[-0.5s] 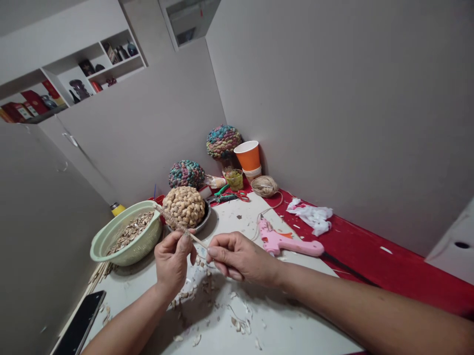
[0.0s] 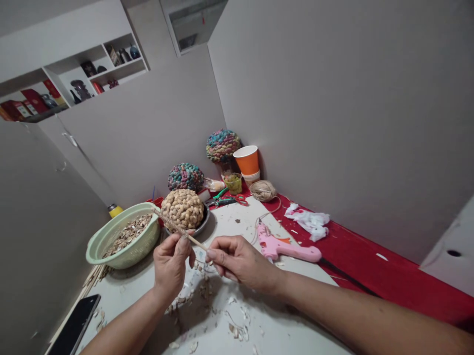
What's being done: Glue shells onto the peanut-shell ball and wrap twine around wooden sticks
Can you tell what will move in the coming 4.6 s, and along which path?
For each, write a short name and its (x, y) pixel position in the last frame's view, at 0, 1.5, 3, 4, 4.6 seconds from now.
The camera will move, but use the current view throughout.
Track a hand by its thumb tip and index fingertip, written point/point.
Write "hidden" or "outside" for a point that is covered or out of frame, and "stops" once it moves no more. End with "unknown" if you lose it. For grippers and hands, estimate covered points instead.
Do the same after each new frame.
left hand: (185, 238)/(191, 237) (186, 238)/(190, 241) (186, 239)/(189, 247) (186, 236)/(186, 235) (188, 238)/(190, 242)

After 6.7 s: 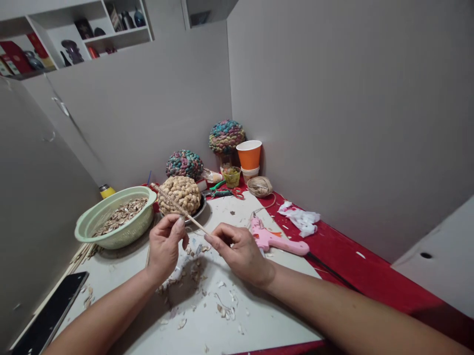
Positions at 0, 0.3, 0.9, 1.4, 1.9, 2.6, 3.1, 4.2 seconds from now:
right hand: (206, 236)/(216, 249) (205, 234)/(212, 250) (208, 230)/(207, 254) (205, 238)/(205, 258) (205, 238)/(205, 256) (202, 245)/(211, 254) (202, 244)/(210, 253) (207, 239)/(205, 256)

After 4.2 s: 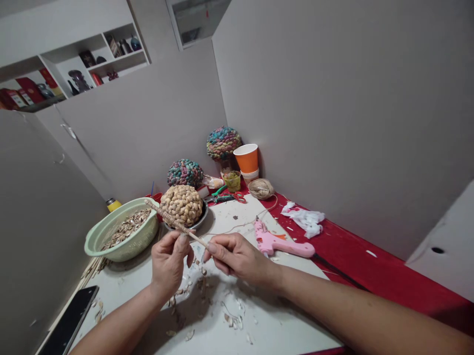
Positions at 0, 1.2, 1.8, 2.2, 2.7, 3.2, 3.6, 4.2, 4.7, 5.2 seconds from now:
right hand: (205, 247)/(206, 264) (205, 240)/(206, 246) (204, 251)/(212, 267) (204, 247)/(215, 259) (205, 246)/(215, 258) (206, 245)/(215, 257) (203, 252)/(207, 256) (202, 248)/(213, 257) (202, 250)/(210, 258) (204, 247)/(203, 259)

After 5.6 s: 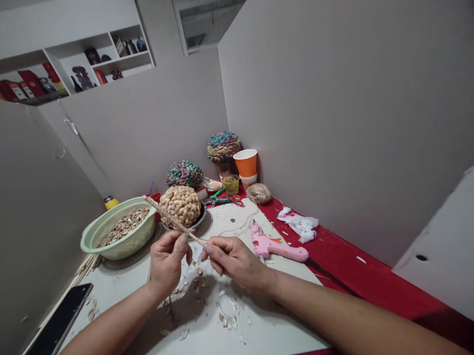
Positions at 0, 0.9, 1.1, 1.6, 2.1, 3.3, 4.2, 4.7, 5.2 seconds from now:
right hand: (203, 246)/(204, 262) (202, 246)/(205, 250) (204, 248)/(214, 258) (202, 247)/(210, 254) (202, 247)/(205, 253) (203, 245)/(211, 258) (201, 250)/(204, 257) stops

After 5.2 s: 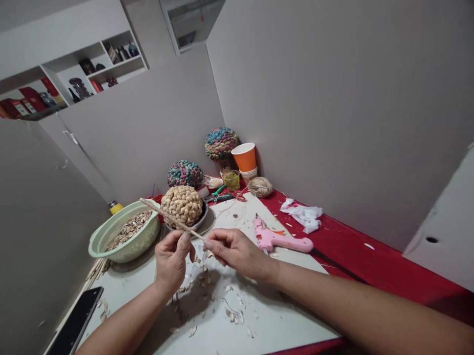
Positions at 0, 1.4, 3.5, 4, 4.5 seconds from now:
twine-wrapped wooden stick: (185, 228) (187, 229) (170, 223) (181, 224) (199, 240)
left hand: (187, 235)/(191, 241) (185, 233)/(189, 239) (178, 232)/(180, 235) (185, 231)/(188, 233) (197, 241)/(201, 248)
right hand: (203, 245)/(207, 254) (213, 222)/(206, 238) unknown

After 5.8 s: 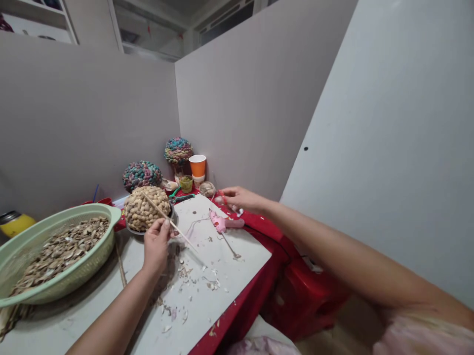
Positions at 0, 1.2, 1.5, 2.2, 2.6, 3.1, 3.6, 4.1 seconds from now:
red-handled scissors: (221, 199) (205, 188) (211, 227) (208, 216) (209, 211) (204, 194) hidden hidden
left hand: (171, 219)/(171, 226) (171, 217)/(173, 219) (174, 218)/(175, 221) (181, 222)/(184, 225) (181, 223)/(182, 226) (184, 226)/(186, 230) (184, 229)/(185, 229) (184, 230)/(186, 235)
right hand: (214, 200)/(220, 205) (197, 200)/(200, 206) (207, 247)/(219, 253) (206, 228)/(221, 238) (207, 221)/(222, 232) (203, 201)/(209, 198) unknown

